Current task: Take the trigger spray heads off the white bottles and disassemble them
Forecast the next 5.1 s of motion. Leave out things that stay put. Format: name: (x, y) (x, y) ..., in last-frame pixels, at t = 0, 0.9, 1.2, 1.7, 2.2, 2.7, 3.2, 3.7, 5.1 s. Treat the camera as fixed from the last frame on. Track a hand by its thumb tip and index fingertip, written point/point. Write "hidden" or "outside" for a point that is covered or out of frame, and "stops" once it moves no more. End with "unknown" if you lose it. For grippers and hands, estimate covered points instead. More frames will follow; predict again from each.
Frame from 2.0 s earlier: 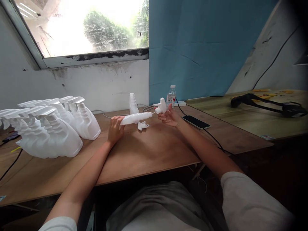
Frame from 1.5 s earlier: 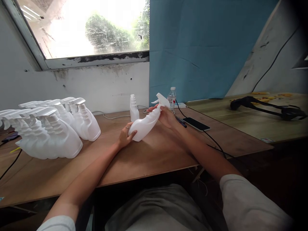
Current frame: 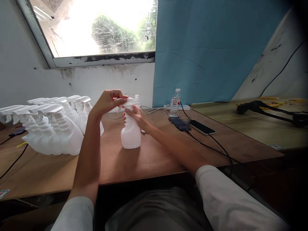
white plastic bottle: (131, 133) (131, 134) (131, 135) (131, 135) (131, 136) (109, 136) (82, 135) stops
white trigger spray head: (128, 103) (128, 104) (128, 104) (128, 105) (125, 105) (98, 107) (65, 109) stops
left hand: (127, 101)/(123, 103) (127, 102)/(123, 104) (127, 102)/(123, 104) (127, 102)/(123, 104) (113, 113)/(114, 106) (107, 143)/(102, 134) (83, 143)/(76, 137) (140, 137)/(140, 129) (144, 136)/(143, 130)
right hand: (126, 109)/(126, 110) (127, 110)/(127, 111) (127, 110)/(126, 110) (125, 116)/(123, 114) (121, 117)/(119, 117) (131, 124)/(127, 115) (161, 121)/(159, 123) (151, 130)/(148, 129) (147, 136)/(145, 134)

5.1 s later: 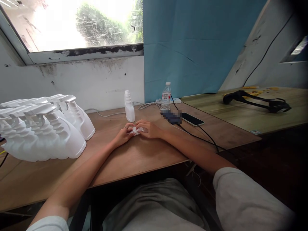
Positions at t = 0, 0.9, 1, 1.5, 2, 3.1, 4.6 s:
thin white dip tube: hidden hidden hidden hidden (141, 117) (124, 129) (141, 104)
left hand: (135, 133)/(135, 127) (136, 135)/(135, 132) (135, 135)/(135, 130) (135, 136)/(137, 131) (136, 136)/(134, 133) (137, 136)/(138, 135) (139, 137)/(140, 130)
right hand: (139, 132)/(136, 130) (153, 115)/(152, 117) (160, 116)/(159, 117) (170, 126)/(169, 124) (146, 121)/(146, 121) (141, 131)/(136, 130) (138, 124)/(139, 127)

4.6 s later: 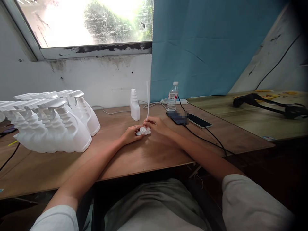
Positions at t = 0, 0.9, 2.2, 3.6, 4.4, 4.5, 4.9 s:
white plastic bottle: (135, 106) (135, 106) (135, 103) (140, 115) (144, 118) (144, 119) (138, 120)
white trigger spray head: (143, 132) (141, 130) (182, 96) (162, 104) (156, 90) (147, 89) (135, 91)
thin white dip tube: (148, 103) (133, 109) (155, 88) hidden hidden hidden hidden
left hand: (144, 135)/(146, 129) (143, 134)/(144, 129) (140, 117)/(129, 106) (135, 126)/(133, 112) (134, 123)/(141, 124) (134, 124)/(140, 125) (120, 85)/(130, 87)
right hand: (144, 123)/(145, 126) (140, 126)/(144, 128) (182, 96)/(181, 98) (160, 110)/(160, 108) (156, 95)/(151, 96) (150, 95)/(145, 95) (138, 99)/(136, 98)

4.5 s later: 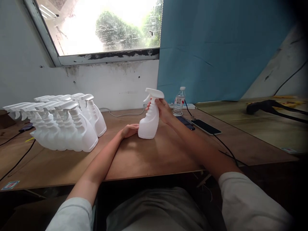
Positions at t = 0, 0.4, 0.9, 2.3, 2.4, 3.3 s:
white trigger spray head: (154, 94) (142, 95) (143, 97) stops
left hand: (139, 127)/(146, 128) (128, 90)/(137, 91) (141, 95)/(140, 93) (141, 97)/(141, 95) (142, 97)/(141, 95) (141, 126)/(143, 129)
right hand: (156, 99)/(152, 100) (145, 103)/(143, 102) (144, 103)/(143, 102) (146, 102)/(143, 104) (145, 103)/(144, 105) (144, 113)/(141, 109)

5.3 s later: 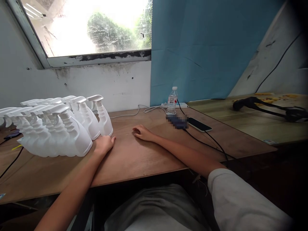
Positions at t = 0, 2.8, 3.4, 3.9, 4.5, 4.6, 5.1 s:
white plastic bottle: (104, 123) (104, 123) (110, 117) (129, 117) (125, 116) (123, 118) (128, 110)
white trigger spray head: (96, 99) (96, 99) (108, 98) (136, 92) (139, 87) (140, 86) (178, 71)
right hand: (135, 135)/(133, 131) (135, 120)/(138, 126) (108, 99)/(108, 99) (133, 93)/(137, 98) (135, 89)/(134, 91) (138, 90)/(135, 91) (154, 93)/(149, 95)

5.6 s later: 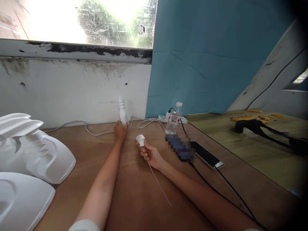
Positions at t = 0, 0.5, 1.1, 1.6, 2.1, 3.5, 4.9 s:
white trigger spray head: (141, 140) (143, 138) (131, 143) (130, 143) (128, 143) (123, 143) (124, 143)
thin white dip tube: (159, 184) (158, 185) (167, 169) (172, 160) stops
pen-like tool: hidden hidden hidden hidden (156, 142) (140, 152) (142, 144)
left hand: (127, 123)/(122, 122) (129, 124)/(125, 123) (135, 144)/(131, 139) (132, 143)/(128, 140) (128, 140)/(126, 141) (126, 141)/(123, 143) (126, 138)/(125, 145)
right hand: (143, 142)/(139, 145) (144, 142)/(139, 143) (149, 145)/(150, 139) (176, 137)/(177, 141) (156, 139)/(152, 135) (132, 150)/(130, 150) (135, 143)/(134, 144)

